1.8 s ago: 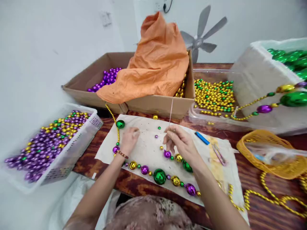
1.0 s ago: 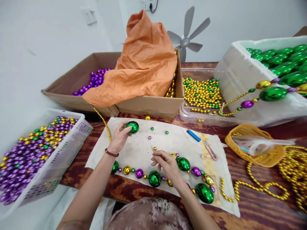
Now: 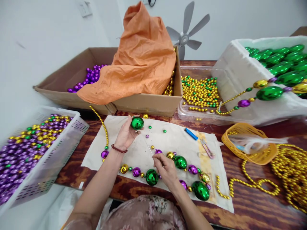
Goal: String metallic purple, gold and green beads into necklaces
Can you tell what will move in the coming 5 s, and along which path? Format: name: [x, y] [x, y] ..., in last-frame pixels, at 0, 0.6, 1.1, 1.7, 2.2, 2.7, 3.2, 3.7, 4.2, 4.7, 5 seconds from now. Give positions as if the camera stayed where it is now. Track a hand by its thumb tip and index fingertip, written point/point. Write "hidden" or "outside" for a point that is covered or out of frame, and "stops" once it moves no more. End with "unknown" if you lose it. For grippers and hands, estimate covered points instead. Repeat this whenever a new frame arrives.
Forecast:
large green oval bead: [137, 123] [141, 127] [151, 142] [155, 144] [148, 146] [146, 146] [143, 142] [145, 148] [148, 152] stops
small light purple bead: [147, 136] [147, 136] [147, 134] [147, 131] [136, 124] [134, 124] [139, 134] hidden hidden hidden hidden
long beading needle: [150, 149] [148, 143] [150, 140] [154, 136] [144, 138] [141, 137] [138, 133] [141, 136] [143, 139] [148, 135] [148, 135]
left hand: [131, 114]/[138, 117] [136, 120]/[141, 119] [142, 128]/[147, 129] [148, 132]/[148, 131] [136, 124]/[138, 121] [134, 124]/[136, 122] [136, 126]/[136, 125] [137, 127]/[138, 124] [147, 113]/[143, 116] [146, 118]/[143, 113] [141, 119]/[140, 117]
right hand: [155, 159]/[152, 161] [153, 154]/[150, 156] [154, 153]/[152, 153] [157, 154]/[155, 155] [153, 155]/[151, 157] [151, 155]/[148, 157] [148, 150]/[146, 151] [145, 145]/[141, 144] [146, 152]/[143, 154] [152, 151]/[149, 150] [154, 151]/[150, 152]

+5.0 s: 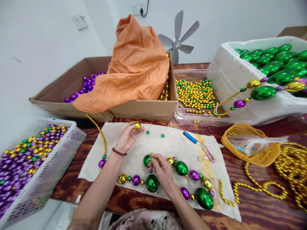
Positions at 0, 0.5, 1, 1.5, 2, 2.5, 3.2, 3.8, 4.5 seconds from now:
large green oval bead: [147, 161] [147, 161] [147, 161] [147, 161] [147, 161] [147, 161] [147, 161] [145, 157] [140, 156]
medium gold bead: [138, 127] [136, 127] [138, 132] [148, 148] [148, 149] [146, 150] [139, 147] [138, 146] [132, 147]
small green bead: [148, 132] [148, 132] [148, 132] [148, 132] [138, 127] [134, 128] hidden hidden hidden
long beading needle: [146, 142] [146, 143] [143, 143] [145, 142] [144, 140] [142, 141] [135, 132] [159, 119] [162, 113]
left hand: [137, 125]/[137, 123] [134, 126]/[134, 123] [138, 134]/[138, 128] [147, 135]/[151, 132] [137, 126]/[140, 125] [134, 127]/[136, 126] [138, 135]/[141, 137] [147, 137]/[147, 142] [136, 143]/[137, 143]
right hand: [152, 159]/[149, 159] [151, 160]/[148, 162] [149, 156]/[146, 157] [151, 156]/[147, 157] [151, 157]/[148, 160] [150, 159]/[147, 161] [144, 152]/[147, 149] [152, 126]/[151, 129] [154, 119]/[155, 123]

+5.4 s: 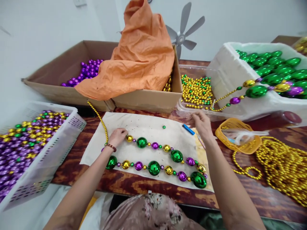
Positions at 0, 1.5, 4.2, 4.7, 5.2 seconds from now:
purple, gold and green bead necklace: [154, 168] [154, 165] [153, 169] [146, 177] [147, 178]
long beading needle: [188, 111] hidden [176, 133] stops
left hand: [126, 133]/[127, 136] [91, 105]/[89, 103] unknown
right hand: [192, 115]/[192, 116] [167, 121]/[168, 122] [78, 110]/[76, 116] [87, 115]/[86, 119] [95, 118]/[94, 123]

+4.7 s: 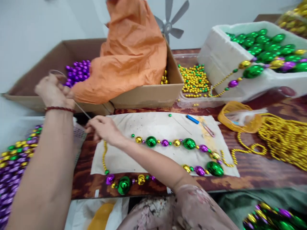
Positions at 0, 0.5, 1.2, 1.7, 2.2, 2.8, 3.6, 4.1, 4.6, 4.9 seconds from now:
purple, gold and green bead necklace: [166, 176] [167, 178] [171, 172] [173, 168] [169, 170] [171, 183] [178, 178] [178, 178] [174, 176] [172, 174]
pink thread snips: [208, 129] [208, 129] [208, 129] [208, 129] [208, 129] [208, 129] [208, 129] [208, 128] [188, 116] [134, 127]
right hand: [90, 123]/[90, 127] [99, 124]/[99, 131] [64, 140]/[81, 147] [64, 114]/[71, 124] [80, 121]/[84, 128] [120, 128]/[118, 131] [163, 127]/[160, 125] [209, 130]/[211, 130] [190, 121]/[189, 121] [140, 128]/[136, 128]

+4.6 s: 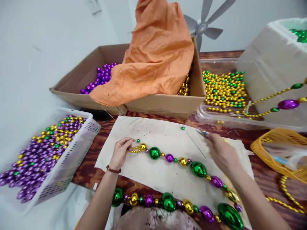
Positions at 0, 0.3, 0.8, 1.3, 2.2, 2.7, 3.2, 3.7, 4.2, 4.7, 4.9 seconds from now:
purple, gold and green bead necklace: [168, 202] [166, 199] [164, 196] [165, 197] [168, 199] [168, 200] [168, 200] [170, 199] [171, 206] [164, 206] [162, 205]
pink thread snips: [203, 134] [140, 132] [134, 133] [134, 134] [183, 140] [176, 142] [168, 140] [184, 140] [227, 159] [227, 163] [227, 163]
left hand: [134, 140]/[134, 141] [129, 142]/[130, 143] [128, 142]/[129, 143] [129, 142]/[129, 143] [148, 138]/[150, 140] [149, 137]/[150, 139] [149, 136]/[149, 137] [146, 134]/[144, 136] [134, 136]/[132, 137] [132, 140]/[132, 142] [129, 137]/[128, 140]
right hand: [205, 141]/[204, 140] [146, 134]/[143, 133] [139, 134]/[138, 135] [138, 135]/[138, 136] [183, 143]/[182, 143] [177, 145]/[176, 145] [170, 143]/[170, 142] [185, 143]/[183, 142] [227, 160]/[231, 159] [131, 135]/[132, 138] [133, 132]/[133, 135]

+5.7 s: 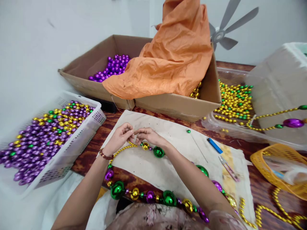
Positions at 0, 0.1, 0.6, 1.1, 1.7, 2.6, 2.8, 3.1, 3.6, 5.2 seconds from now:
medium gold bead: [146, 147] [146, 146] [145, 142] [145, 145] [145, 149] [147, 140] [147, 143] [149, 143] [151, 140] hidden
small green bead: [142, 144] hidden hidden hidden [143, 146] [143, 136] [143, 137] [146, 139] [148, 136] hidden
left hand: [136, 131]/[132, 132] [136, 130]/[132, 132] [133, 128]/[129, 131] [133, 127]/[128, 129] [135, 130]/[133, 131] [123, 127]/[121, 123] [130, 134]/[131, 130] [135, 142]/[135, 145] [134, 124]/[132, 130] unknown
right hand: [136, 135]/[133, 135] [134, 136]/[132, 137] [141, 134]/[139, 136] [141, 142]/[140, 145] [136, 144]/[133, 142] [157, 135]/[153, 136] [158, 134]/[155, 136] [159, 135]/[156, 137] [161, 132]/[158, 137] unknown

